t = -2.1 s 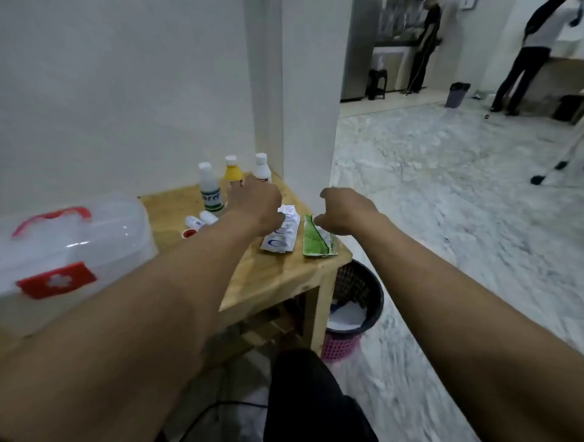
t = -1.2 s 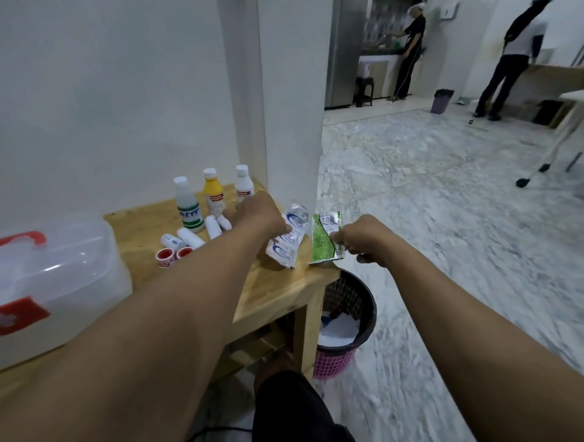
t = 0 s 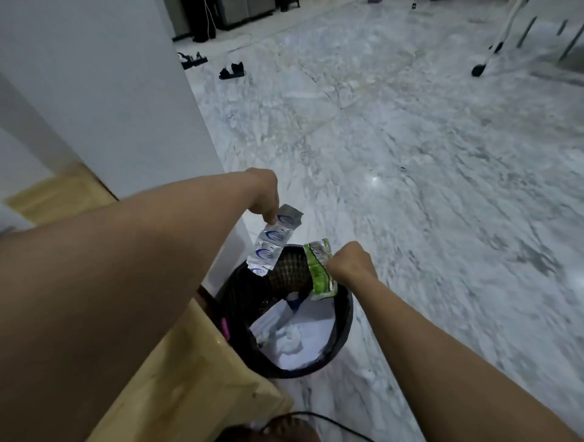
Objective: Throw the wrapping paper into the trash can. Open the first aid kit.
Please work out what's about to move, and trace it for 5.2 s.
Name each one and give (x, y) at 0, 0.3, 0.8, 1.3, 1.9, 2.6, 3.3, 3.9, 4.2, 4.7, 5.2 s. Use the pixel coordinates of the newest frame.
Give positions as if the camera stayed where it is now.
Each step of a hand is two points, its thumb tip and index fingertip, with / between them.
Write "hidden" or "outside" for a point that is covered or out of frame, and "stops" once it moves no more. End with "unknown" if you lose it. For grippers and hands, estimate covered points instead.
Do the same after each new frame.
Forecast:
silver and blue foil wrapper: (273, 240) (269, 259) (289, 317) (289, 317) hidden hidden hidden hidden hidden hidden hidden
green foil wrapper: (319, 269) (314, 287) (311, 312) (311, 312) (311, 312) hidden hidden hidden hidden hidden hidden
left hand: (276, 226)/(269, 208) (273, 240)/(269, 228) (263, 237)/(256, 229) (153, 193)/(156, 166) unknown
right hand: (338, 265)/(344, 263) (332, 283)/(336, 281) (323, 269)/(329, 271) (233, 197)/(257, 167) unknown

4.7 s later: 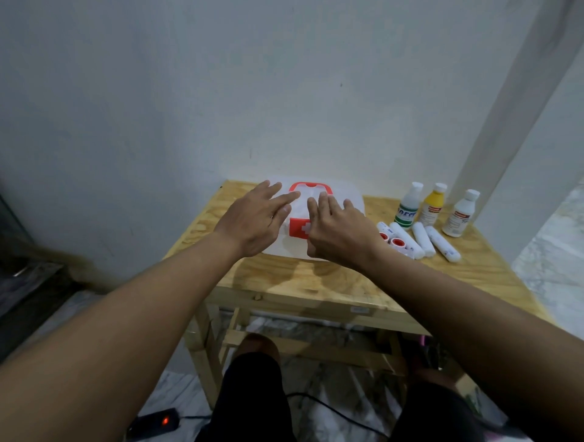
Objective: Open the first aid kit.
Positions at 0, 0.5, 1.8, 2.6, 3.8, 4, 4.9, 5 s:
left hand: (286, 203)/(296, 188) (307, 238)/(305, 193) (301, 234)/(296, 194) (297, 224)/(290, 200) (304, 228)/(300, 240) (308, 219)/(305, 232) (254, 208)/(251, 218) (257, 189)/(239, 190)
right hand: (317, 233)/(326, 200) (332, 203)/(318, 196) (328, 202)/(326, 196) (326, 201)/(324, 195) (324, 200)/(319, 199) (319, 197)/(309, 190) (321, 203)/(316, 187) (322, 207)/(326, 176)

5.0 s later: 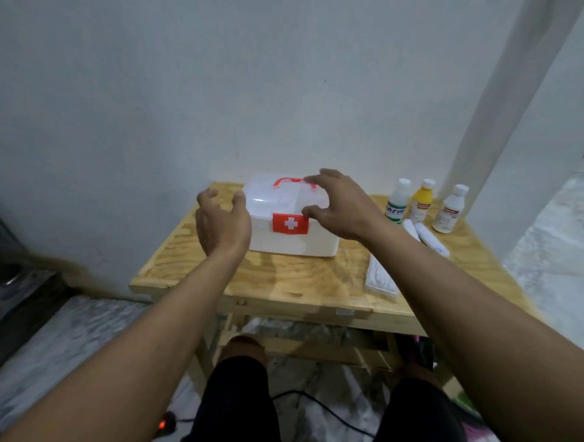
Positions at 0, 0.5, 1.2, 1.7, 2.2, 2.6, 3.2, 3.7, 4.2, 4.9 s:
white plastic first aid kit: (291, 217) (292, 222) (290, 222) (292, 225) (293, 223) (291, 221) (290, 227) (281, 226) (275, 226) (280, 226)
left hand: (236, 193)/(219, 193) (252, 192)/(235, 186) (260, 182)/(231, 171) (265, 204)/(242, 186) (227, 174)/(222, 153) (247, 186)/(239, 160) (243, 200)/(240, 177) (234, 196)/(241, 187) (231, 191)/(241, 189) (246, 180)/(248, 184)
right hand: (304, 209)/(308, 176) (317, 212)/(333, 198) (319, 207)/(329, 193) (323, 223)/(345, 190) (337, 159)/(346, 161) (333, 175)/(350, 153) (343, 210)/(344, 180) (335, 212)/(337, 198) (334, 213)/(326, 211) (333, 204)/(329, 194)

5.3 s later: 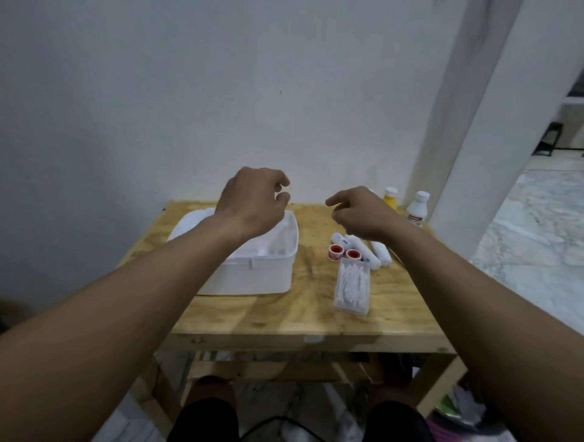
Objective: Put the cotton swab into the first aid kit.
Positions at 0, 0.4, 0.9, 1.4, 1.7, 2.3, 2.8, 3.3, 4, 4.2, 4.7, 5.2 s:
clear box of cotton swabs: (352, 287) (352, 287) (352, 287) (352, 287) (358, 290) (342, 235) (279, 223) (269, 247) hidden hidden hidden hidden
left hand: (286, 187)/(287, 178) (337, 237)/(335, 224) (322, 234)/(326, 221) (307, 219)/(311, 214) (292, 222)/(302, 223) (251, 202)/(256, 187) (179, 225)/(193, 220) (174, 230)/(182, 225) (171, 229)/(177, 232) (170, 230)/(178, 232) (168, 231)/(172, 237) (275, 196)/(278, 188)
right hand: (342, 213)/(327, 203) (365, 240)/(353, 238) (348, 255)/(355, 253) (335, 271)/(370, 266) (337, 290)/(351, 245) (323, 243)/(351, 233) (252, 223)/(276, 216) (243, 255)/(265, 241) (251, 254)/(258, 254) (248, 255)/(254, 253) (251, 252)/(255, 251) (325, 203)/(316, 209)

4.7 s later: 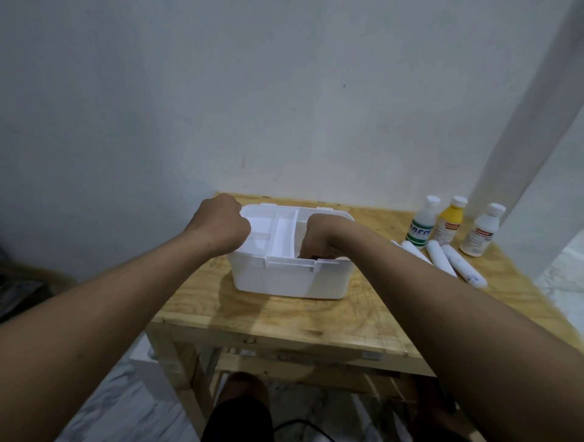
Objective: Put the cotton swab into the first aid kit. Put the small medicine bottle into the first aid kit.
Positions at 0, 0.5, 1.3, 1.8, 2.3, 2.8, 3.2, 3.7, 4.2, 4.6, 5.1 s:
red and white tape roll: (391, 263) (391, 263) (397, 260) (401, 252) (347, 203) (246, 221) (245, 237) (241, 241) stops
red and white tape roll: (415, 271) (415, 271) (416, 266) (419, 258) (398, 218) (293, 218) (265, 226) (260, 237) stops
left hand: (226, 224)/(231, 231) (343, 197)/(344, 188) (396, 260)/(389, 251) (405, 253)/(395, 244) (359, 203)/(344, 194) (257, 224)/(245, 213) (254, 244)/(242, 229) (246, 247)/(232, 233) (246, 245)/(233, 233) (244, 245)/(232, 233) (351, 189)/(352, 189)
right hand: (305, 254)/(308, 252) (396, 209)/(383, 214) (412, 266)/(433, 266) (413, 259)/(430, 263) (392, 221)/(408, 219) (285, 220)/(300, 217) (258, 229)/(268, 221) (254, 240)/(265, 229) (251, 240)/(260, 231) (256, 235)/(266, 231) (395, 197)/(385, 202)

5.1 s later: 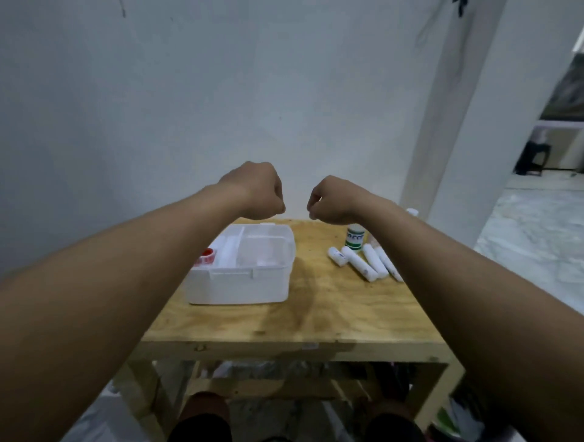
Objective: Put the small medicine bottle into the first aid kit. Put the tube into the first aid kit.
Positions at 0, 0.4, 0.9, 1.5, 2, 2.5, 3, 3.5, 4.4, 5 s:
short white gauze roll: (338, 256) (338, 256) (344, 261) (339, 249) (275, 194) (207, 218) (197, 242) (203, 237) stops
long white gauze roll: (360, 263) (360, 263) (363, 263) (371, 258) (327, 223) (232, 231) (226, 254) (228, 249) stops
long white gauze roll: (390, 264) (390, 264) (390, 264) (390, 264) (390, 264) (390, 264) (390, 264) (390, 264) (390, 264) (403, 271)
left hand: (279, 205)/(281, 204) (340, 230)/(341, 229) (347, 257)/(336, 253) (341, 253)/(331, 244) (277, 199)/(260, 191) (207, 224)/(190, 220) (201, 236)/(189, 231) (213, 218)/(206, 215) (375, 246)/(365, 248) (387, 265)/(368, 262)
right hand: (318, 208)/(313, 213) (369, 236)/(366, 240) (360, 260)/(371, 262) (369, 257)/(383, 253) (334, 229)/(348, 229) (234, 232)/(246, 233) (224, 246)/(233, 246) (250, 226)/(260, 230) (399, 264)/(403, 260) (407, 277)/(416, 273)

